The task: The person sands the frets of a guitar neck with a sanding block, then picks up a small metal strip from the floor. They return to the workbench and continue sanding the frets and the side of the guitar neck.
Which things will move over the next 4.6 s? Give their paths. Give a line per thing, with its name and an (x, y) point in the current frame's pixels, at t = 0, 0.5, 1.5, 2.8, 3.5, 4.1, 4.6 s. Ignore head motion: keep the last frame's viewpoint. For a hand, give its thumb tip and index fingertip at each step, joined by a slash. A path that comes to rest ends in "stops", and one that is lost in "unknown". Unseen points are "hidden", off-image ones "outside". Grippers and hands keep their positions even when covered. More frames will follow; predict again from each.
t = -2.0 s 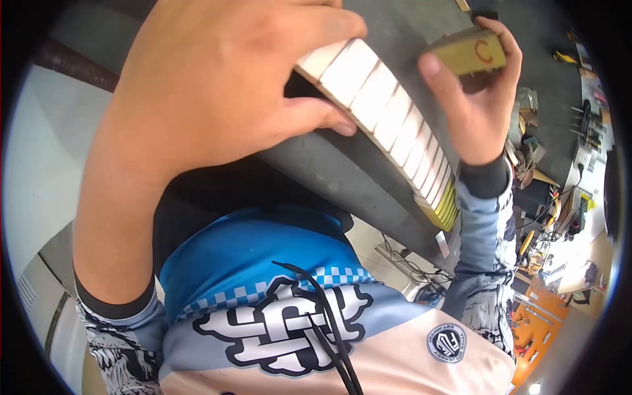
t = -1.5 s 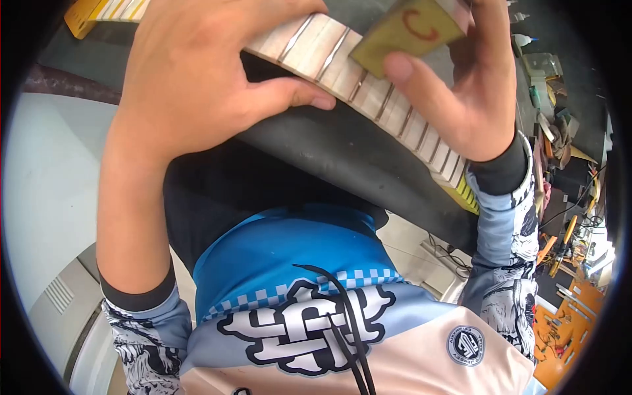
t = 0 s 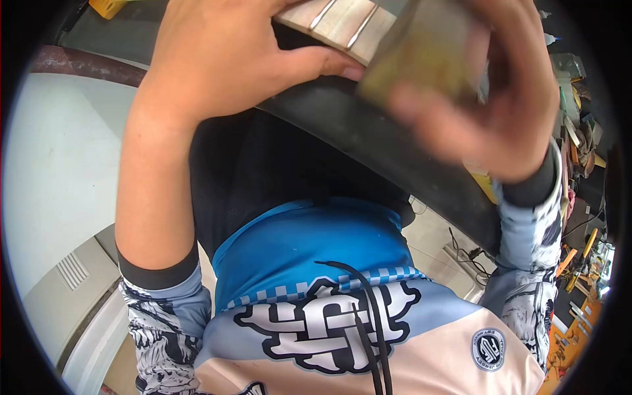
grey sanding block with yellow end marked C: (420, 57) (441, 78) (459, 29) (478, 14) outside (405, 17) (384, 30)
fretted wooden guitar neck: (341, 25) (356, 24) (359, 16) (370, 9) (343, 16) (325, 8) (308, 5)
left hand: (347, 75)/outside (343, 66)/outside (331, 41)/outside (344, 51)/outside (326, 55)/outside (312, 40)/outside (304, 26)/outside
right hand: (402, 85)/outside (417, 103)/(430, 1) (442, 40)/outside (438, 47)/outside unknown

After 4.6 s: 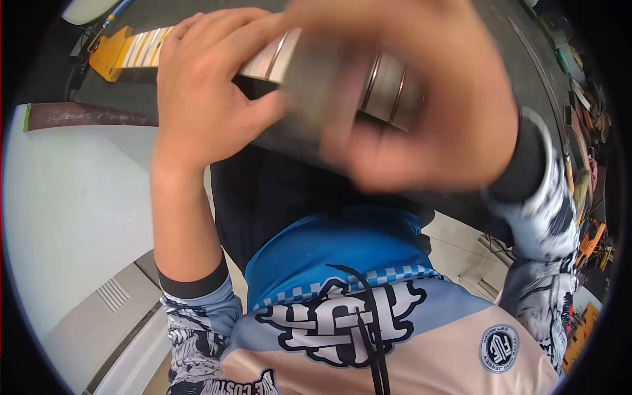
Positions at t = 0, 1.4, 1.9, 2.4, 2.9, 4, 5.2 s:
grey sanding block with yellow end marked C: (321, 89) (362, 21) (384, 5) outside (312, 114) (364, 97) (389, 49)
fretted wooden guitar neck: (275, 57) (300, 62) (303, 66) (309, 69) (278, 70) (285, 61) (300, 61)
left hand: (277, 77)/(275, 23) (293, 89)/(284, 28) (298, 102)/(281, 30) (300, 105)/(287, 35) (280, 109)/(261, 45) (307, 104)/(285, 28) (313, 104)/(299, 26)
right hand: (353, 93)/outside (358, 86)/(312, 1) (373, 7)/outside unknown

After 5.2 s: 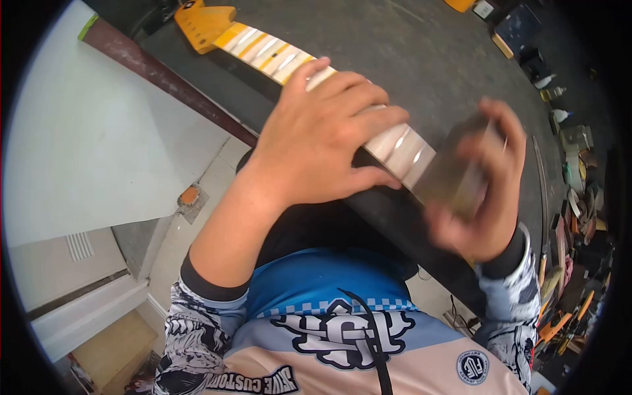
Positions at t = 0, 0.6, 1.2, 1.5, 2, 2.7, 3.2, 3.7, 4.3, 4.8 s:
grey sanding block with yellow end marked C: (456, 173) (438, 192) (455, 160) (503, 104) (439, 209) (448, 136) (442, 190) (435, 200) (440, 176) (448, 164)
fretted wooden guitar neck: (387, 143) (387, 143) (390, 145) (398, 147) (392, 145) (388, 150) (405, 156) (397, 159) stops
left hand: (380, 178)/(401, 117) (382, 172)/(395, 117) (383, 174)/(393, 119) (379, 175)/(386, 118) (377, 173)/(385, 118) (390, 179)/(391, 121) (401, 181)/(401, 126) (394, 182)/(397, 127) stops
right hand: (424, 204)/(455, 151) (414, 223)/(436, 159) (437, 170)/(464, 111) (508, 110)/(504, 81) (434, 190)/(453, 134) (422, 174)/(443, 89) (401, 227)/(424, 140) (424, 231)/(419, 149) (422, 225)/(449, 91) (431, 203)/(434, 77)

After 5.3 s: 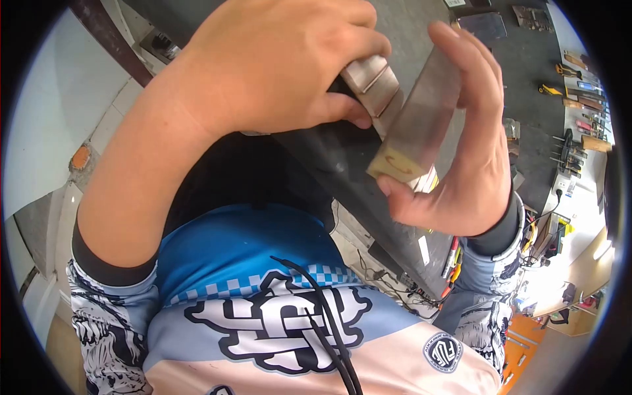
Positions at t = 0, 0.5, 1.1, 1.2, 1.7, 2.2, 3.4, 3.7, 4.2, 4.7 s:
grey sanding block with yellow end marked C: (417, 118) (428, 109) (472, 66) (474, 76) (436, 88) (415, 124) (430, 105) (426, 112) (422, 120) (456, 77)
fretted wooden guitar neck: (370, 79) (372, 82) (371, 82) (372, 82) (374, 83) (373, 84) (371, 88) (375, 92) (378, 94) (386, 95)
left hand: (357, 104)/(373, 47) (360, 105)/(378, 48) (362, 108)/(378, 47) (365, 109)/(382, 47) (367, 110)/(383, 50) (364, 110)/(378, 52) (364, 110)/(381, 53) (363, 113)/(376, 56) (360, 115)/(376, 58) (365, 118)/(383, 62)
right hand: (399, 164)/(450, 22) (404, 153)/(456, 27) (460, 76)/(493, 27) (460, 90)/(493, 36) (430, 119)/(455, 38) (397, 161)/(439, 47) (401, 160)/(442, 61) (397, 173)/(441, 66) (392, 184)/(432, 66) (445, 88)/(469, 47)

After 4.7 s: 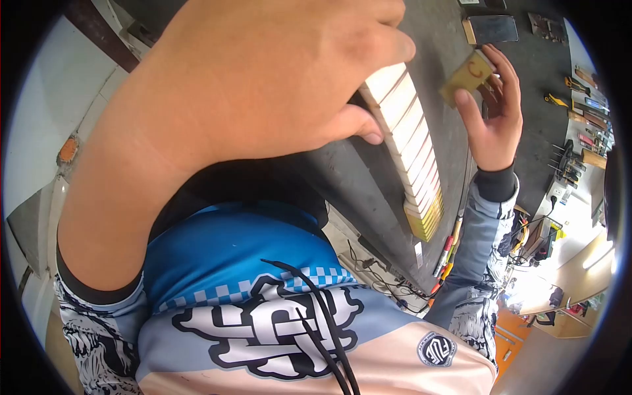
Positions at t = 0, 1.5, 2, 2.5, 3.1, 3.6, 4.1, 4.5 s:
grey sanding block with yellow end marked C: (467, 77) (492, 179) (518, 206) (521, 202) (524, 145) (500, 226) (480, 207) (542, 220)
fretted wooden guitar neck: (391, 95) hidden hidden hidden hidden (459, 212) (311, 55) (311, 55)
left hand: (365, 118)/(391, 56) (410, 161)/(447, 110) (426, 196)/(464, 150) (418, 209)/(460, 162) (409, 209)/(458, 162) (395, 190)/(450, 118) (416, 259)/(515, 153) (491, 322)/(525, 132)
right hand: (454, 88)/(485, 47) (440, 254)/(532, 146) (478, 248)/(540, 199) (466, 260)/(527, 212) (487, 207)/(542, 122) (482, 283)/(549, 178) (425, 269)/(545, 189) (479, 330)/(557, 194)

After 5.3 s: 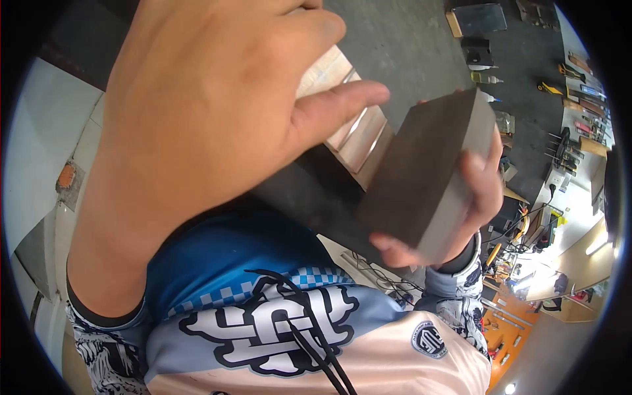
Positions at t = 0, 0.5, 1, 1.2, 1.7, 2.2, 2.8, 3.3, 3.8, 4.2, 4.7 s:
grey sanding block with yellow end marked C: (430, 173) (422, 149) (430, 133) (432, 154) (448, 141) (430, 152) (429, 173) (443, 161) (436, 161) (440, 166) (443, 158)
right hand: (365, 231)/(474, 122) (382, 208)/(458, 79) (390, 197)/(470, 83) (388, 205)/(478, 93) (402, 200)/(492, 106) (379, 239)/(459, 109) (393, 199)/(441, 114) (392, 181)/(459, 84) (389, 204)/(465, 90) (381, 217)/(466, 95) (387, 207)/(477, 97)

